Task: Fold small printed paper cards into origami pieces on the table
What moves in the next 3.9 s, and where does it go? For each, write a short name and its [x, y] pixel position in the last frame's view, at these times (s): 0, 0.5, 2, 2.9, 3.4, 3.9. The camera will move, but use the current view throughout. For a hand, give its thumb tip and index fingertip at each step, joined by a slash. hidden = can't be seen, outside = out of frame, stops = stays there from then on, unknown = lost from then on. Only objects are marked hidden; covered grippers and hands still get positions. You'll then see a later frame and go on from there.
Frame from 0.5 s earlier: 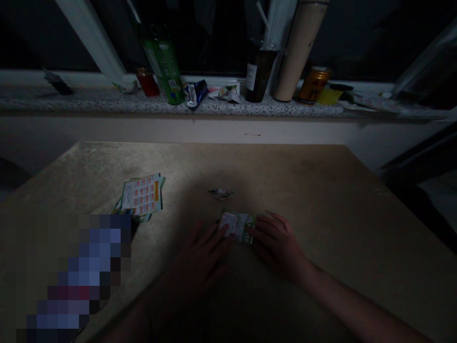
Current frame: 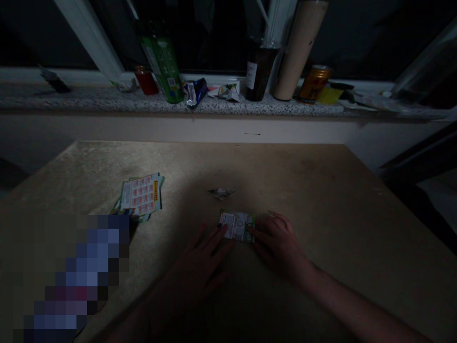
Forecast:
left hand: [229, 273]/[237, 242] [230, 274]/[238, 242] [234, 287]/[240, 241] [238, 283]/[242, 241] stops
right hand: [256, 242]/[248, 231] [256, 241]/[247, 231] [239, 219]/[241, 221] stops

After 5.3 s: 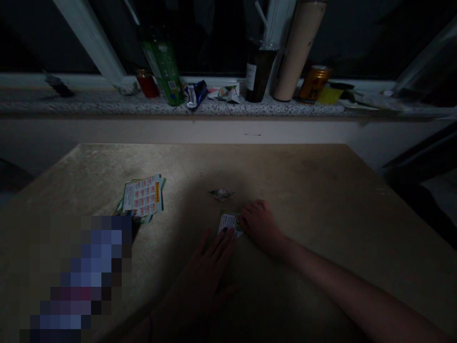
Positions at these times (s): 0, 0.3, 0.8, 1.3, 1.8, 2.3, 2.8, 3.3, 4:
right hand: [239, 216]/[241, 219] [240, 216]/[241, 219] [240, 217]/[240, 219] [245, 246]/[238, 226] [248, 262]/[240, 232] [250, 254]/[244, 229] [254, 246]/[249, 228] [256, 242]/[251, 225] [257, 246]/[249, 229]

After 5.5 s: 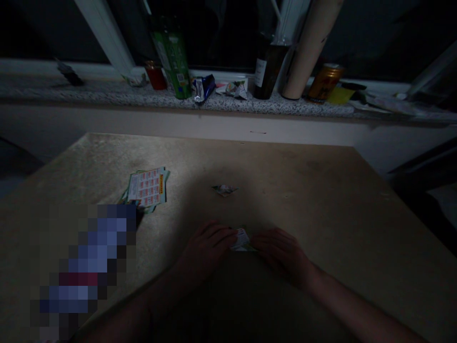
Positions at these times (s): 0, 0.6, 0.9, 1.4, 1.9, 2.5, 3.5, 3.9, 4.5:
green and white printed paper card: [242, 241] [237, 236] [240, 237] [240, 223] [243, 225] [241, 225] [241, 223] [239, 220] [238, 219]
left hand: [230, 243]/[239, 238] [225, 238]/[225, 221] [230, 248]/[237, 230] [238, 251]/[243, 241] [238, 252]/[243, 239] [239, 248]/[243, 237] [231, 245]/[240, 219] [240, 274]/[244, 231] [242, 271]/[245, 228]
right hand: [261, 254]/[252, 247] [255, 258]/[242, 250] [254, 255]/[240, 237] [251, 251]/[242, 229] [253, 241]/[246, 229] [247, 248]/[242, 232] [244, 228]/[247, 231] [245, 226]/[249, 231] [247, 226]/[246, 228]

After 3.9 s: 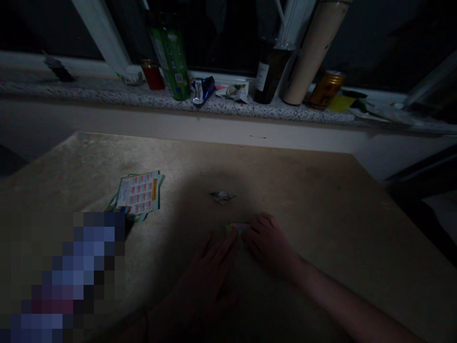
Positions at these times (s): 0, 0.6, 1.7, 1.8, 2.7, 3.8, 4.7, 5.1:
right hand: [244, 237]/[248, 241] [247, 236]/[245, 238] [244, 232]/[247, 230] [244, 231]/[246, 231] [242, 228]/[244, 228] [243, 240]/[236, 222] [251, 263]/[244, 244] [254, 259]/[249, 244]

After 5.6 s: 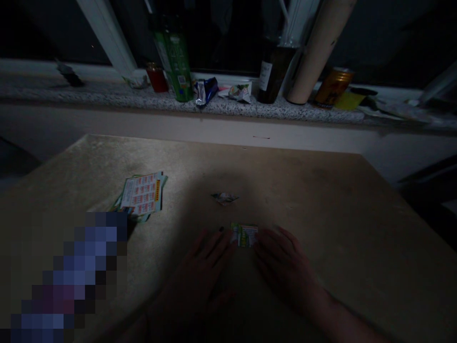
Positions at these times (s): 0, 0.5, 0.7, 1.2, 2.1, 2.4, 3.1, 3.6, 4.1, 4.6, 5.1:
green and white printed paper card: [245, 234] [244, 235] [247, 236] [248, 229] [248, 236] [245, 238] [242, 241] [243, 243] [243, 248] [243, 243] [241, 239]
left hand: [234, 292]/[240, 246] [233, 286]/[239, 247] [243, 284]/[249, 241] [258, 294]/[254, 237] [249, 273]/[252, 234] [243, 258]/[251, 237] [237, 249]/[243, 232] [232, 242]/[240, 223] [227, 241]/[244, 226] [236, 278]/[244, 242] [238, 295]/[246, 248]
right hand: [258, 258]/[252, 248] [258, 259]/[250, 248] [258, 260]/[250, 249] [258, 267]/[249, 246] [259, 252]/[250, 231] [258, 258]/[249, 245] [256, 274]/[246, 259] [256, 271]/[248, 259] [257, 270]/[246, 254] [257, 269]/[246, 253] [253, 263]/[246, 254]

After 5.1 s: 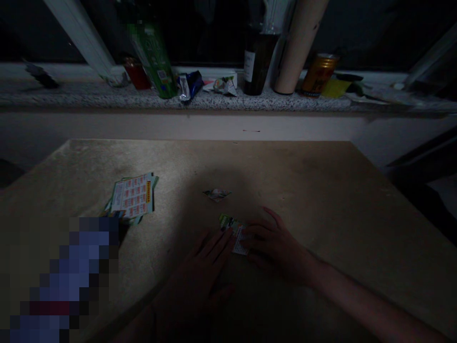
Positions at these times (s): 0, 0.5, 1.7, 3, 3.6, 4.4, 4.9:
left hand: [233, 286]/[239, 242] [233, 287]/[239, 240] [235, 296]/[240, 244] [239, 300]/[239, 243] [236, 299]/[238, 247] [234, 297]/[236, 252] [231, 296]/[238, 250]
right hand: [247, 256]/[240, 248] [239, 230]/[244, 230] [242, 231]/[242, 231] [246, 271]/[238, 249] [249, 266]/[237, 246] [248, 266]/[236, 247] [250, 262]/[238, 245]

